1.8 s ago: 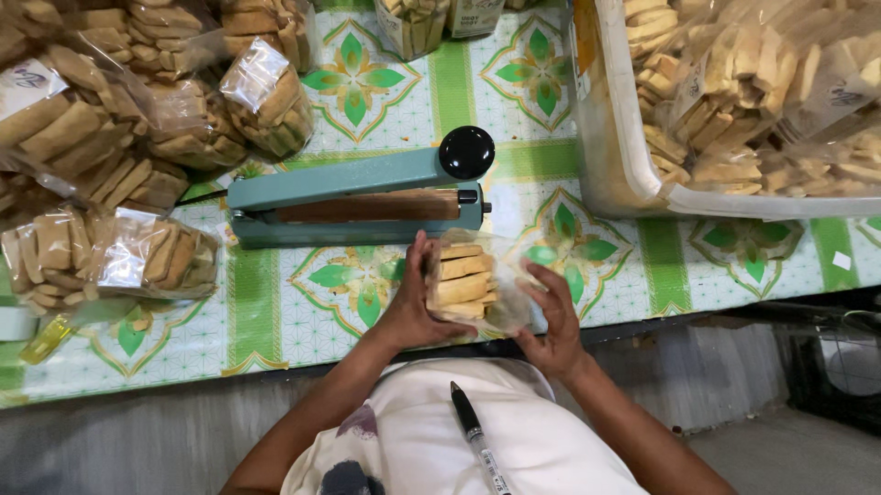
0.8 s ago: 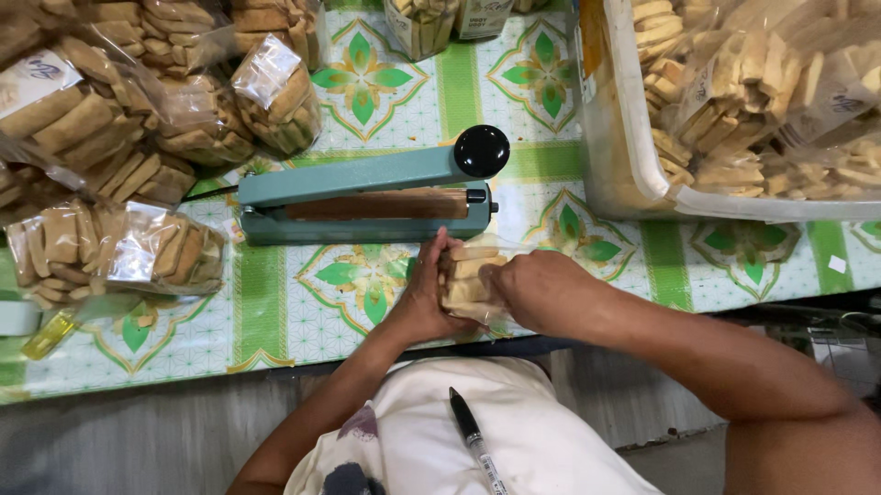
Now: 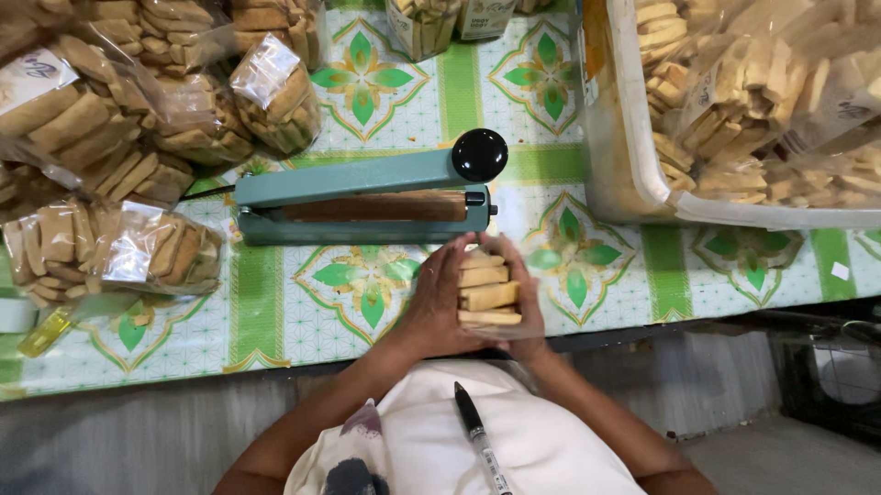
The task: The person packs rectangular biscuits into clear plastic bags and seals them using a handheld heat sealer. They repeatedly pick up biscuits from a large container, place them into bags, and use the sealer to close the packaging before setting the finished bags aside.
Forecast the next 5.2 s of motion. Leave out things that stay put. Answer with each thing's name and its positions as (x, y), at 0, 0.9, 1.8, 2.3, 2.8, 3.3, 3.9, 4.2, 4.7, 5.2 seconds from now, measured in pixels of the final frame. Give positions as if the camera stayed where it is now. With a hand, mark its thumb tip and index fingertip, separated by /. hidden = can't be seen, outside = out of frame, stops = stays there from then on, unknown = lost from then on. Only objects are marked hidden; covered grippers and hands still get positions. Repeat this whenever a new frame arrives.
clear bag of biscuits: (486, 289) (473, 293) (476, 286) (474, 287) (463, 285) (468, 285) (469, 276) (461, 283) (454, 283) (453, 278)
left hand: (493, 341)/(451, 247) (476, 343)/(456, 243) (476, 338)/(446, 244) (486, 346)/(450, 244) (476, 336)/(434, 237) (478, 339)/(444, 237) (475, 331)/(444, 235) (477, 340)/(443, 241) (429, 287)/(443, 231) (423, 253)/(432, 244)
right hand: (544, 273)/(503, 236) (505, 313)/(494, 293) (556, 250)/(548, 235) (542, 246)/(480, 220) (494, 318)/(500, 311) (505, 282)/(502, 268) (558, 246)/(540, 232) (525, 256)/(475, 230) (477, 249)/(468, 238) (481, 242)/(479, 242)

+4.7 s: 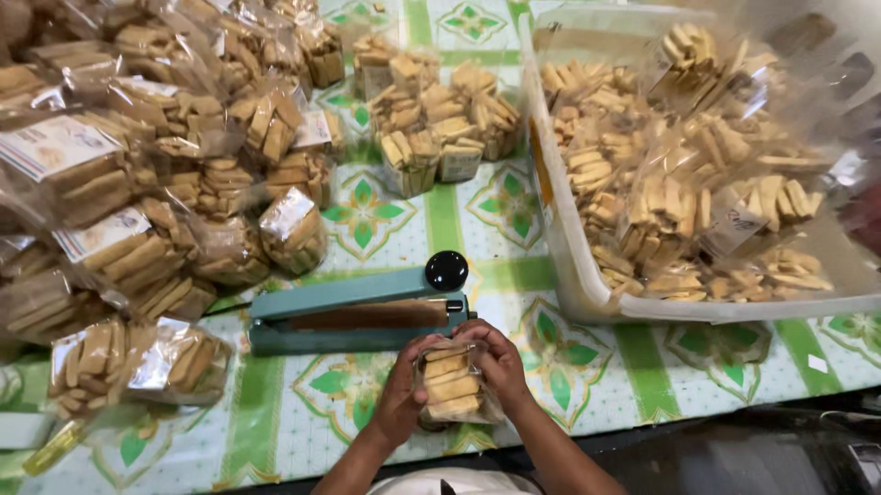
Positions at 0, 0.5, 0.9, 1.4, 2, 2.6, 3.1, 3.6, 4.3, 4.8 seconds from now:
left hand: (426, 387)/(439, 336) (422, 358)/(430, 349) (413, 393)/(408, 379) (433, 392)/(435, 363) (432, 382)/(434, 376) (425, 398)/(424, 372) (429, 407)/(410, 358) (439, 400)/(432, 351) (427, 376)/(426, 369) (442, 413)/(429, 387)
right hand: (470, 352)/(462, 342) (474, 346)/(472, 346) (481, 382)/(468, 367) (472, 381)/(468, 370) (483, 389)/(481, 375) (459, 395)/(454, 374) (465, 393)/(459, 369) (463, 370)/(462, 364) (467, 376)/(467, 367) (470, 393)/(465, 382)

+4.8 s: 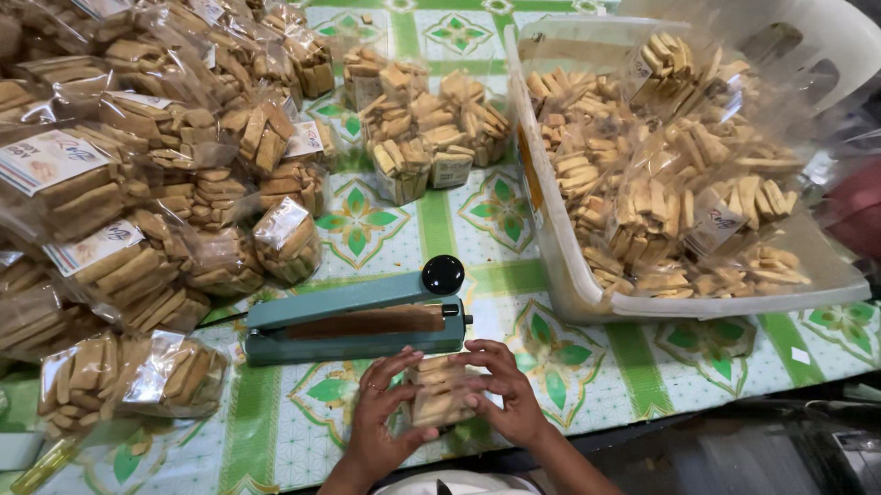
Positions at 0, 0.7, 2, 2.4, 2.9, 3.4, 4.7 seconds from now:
clear bag of biscuits: (442, 391) (440, 393) (432, 389) (431, 393) (430, 398) (418, 408) (427, 397)
left hand: (436, 422)/(422, 396) (424, 393)/(426, 384) (420, 393)/(419, 384) (430, 398)/(410, 367) (422, 398)/(416, 360) (417, 394)/(431, 337) (423, 391)/(425, 382)
right hand: (464, 400)/(458, 389) (457, 390)/(453, 380) (453, 387)/(454, 378) (443, 390)/(441, 376) (445, 396)/(436, 385) (457, 399)/(422, 410) (438, 391)/(432, 378)

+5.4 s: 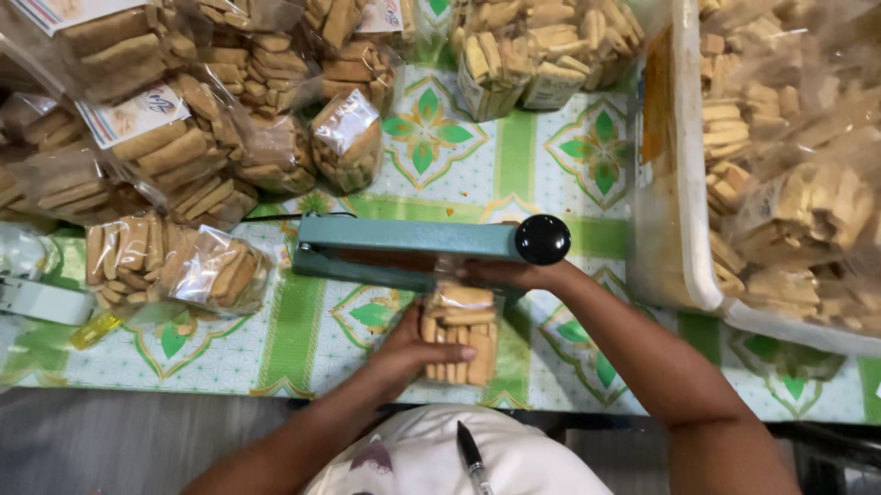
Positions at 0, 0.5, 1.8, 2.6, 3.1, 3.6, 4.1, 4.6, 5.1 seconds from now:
clear bag of biscuits: (460, 334) (432, 315) (435, 312) (433, 310) (433, 310) (433, 310) (432, 304) (428, 302) (429, 311)
left hand: (469, 349)/(453, 300) (433, 308)/(441, 301) (438, 309)/(443, 299) (434, 318)/(428, 288) (436, 310)/(431, 284) (438, 303)/(436, 275) (438, 305)/(438, 276) (435, 302)/(431, 271) (435, 301)/(429, 275)
right hand: (466, 277)/(464, 258) (438, 244)/(441, 235) (468, 236)/(465, 237) (460, 194)/(462, 193) (461, 196)/(462, 199) (460, 203)/(462, 203) (458, 206)/(462, 205) (455, 203)/(461, 195) (455, 218)/(442, 220)

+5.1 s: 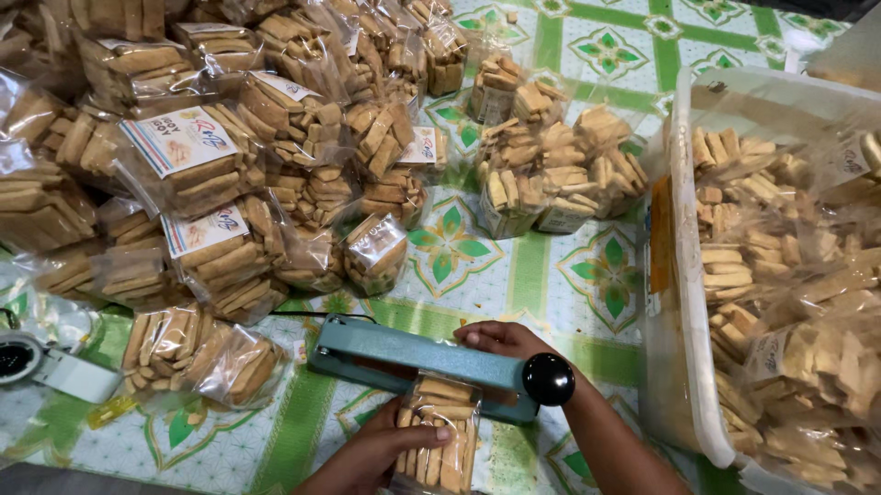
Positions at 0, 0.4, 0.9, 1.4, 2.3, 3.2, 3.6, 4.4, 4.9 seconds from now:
clear bag of biscuits: (438, 437) (437, 436) (434, 438) (431, 451) (448, 453) (448, 449) (445, 450) (441, 446) (443, 457)
left hand: (444, 433)/(440, 397) (443, 435)/(444, 404) (442, 435)/(437, 408) (434, 471)/(428, 396) (421, 455)/(420, 428) (435, 456)/(436, 444) (435, 455)/(436, 439) (436, 453)/(435, 444) (436, 468)/(441, 461)
right hand: (469, 338)/(457, 337) (453, 361)/(441, 352) (462, 347)/(455, 350) (486, 413)/(464, 406) (484, 449)/(479, 428) (476, 446)/(474, 436) (472, 451)/(468, 438) (463, 448)/(466, 438) (458, 465)/(456, 456)

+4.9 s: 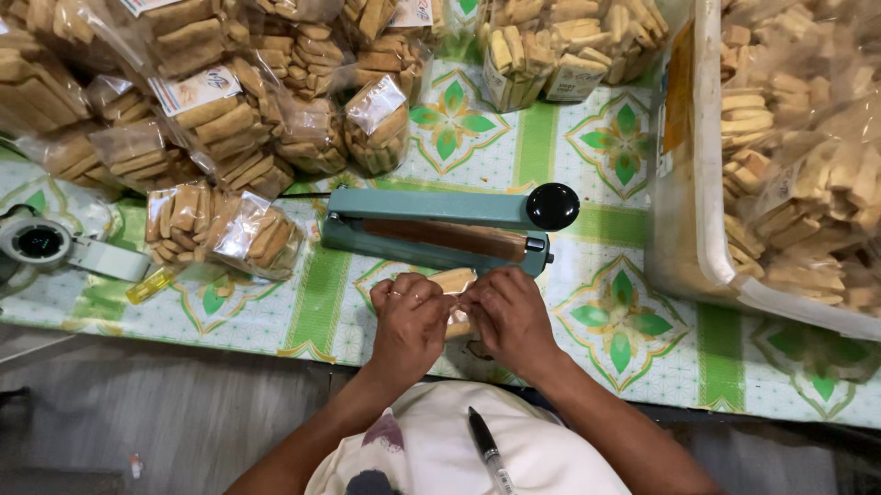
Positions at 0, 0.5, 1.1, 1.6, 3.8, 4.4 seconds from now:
clear bag of biscuits: (633, 39) (633, 39) (633, 39) (633, 39) outside (662, 101)
left hand: (450, 311)/(454, 305) (441, 307)/(439, 301) (433, 318)/(409, 282) (440, 309)/(440, 312) outside outside
right hand: (471, 308)/(468, 297) (473, 302)/(468, 289) (492, 287)/(489, 260) (488, 295)/(485, 296) (505, 305)/(475, 312) (667, 178)/(672, 145)

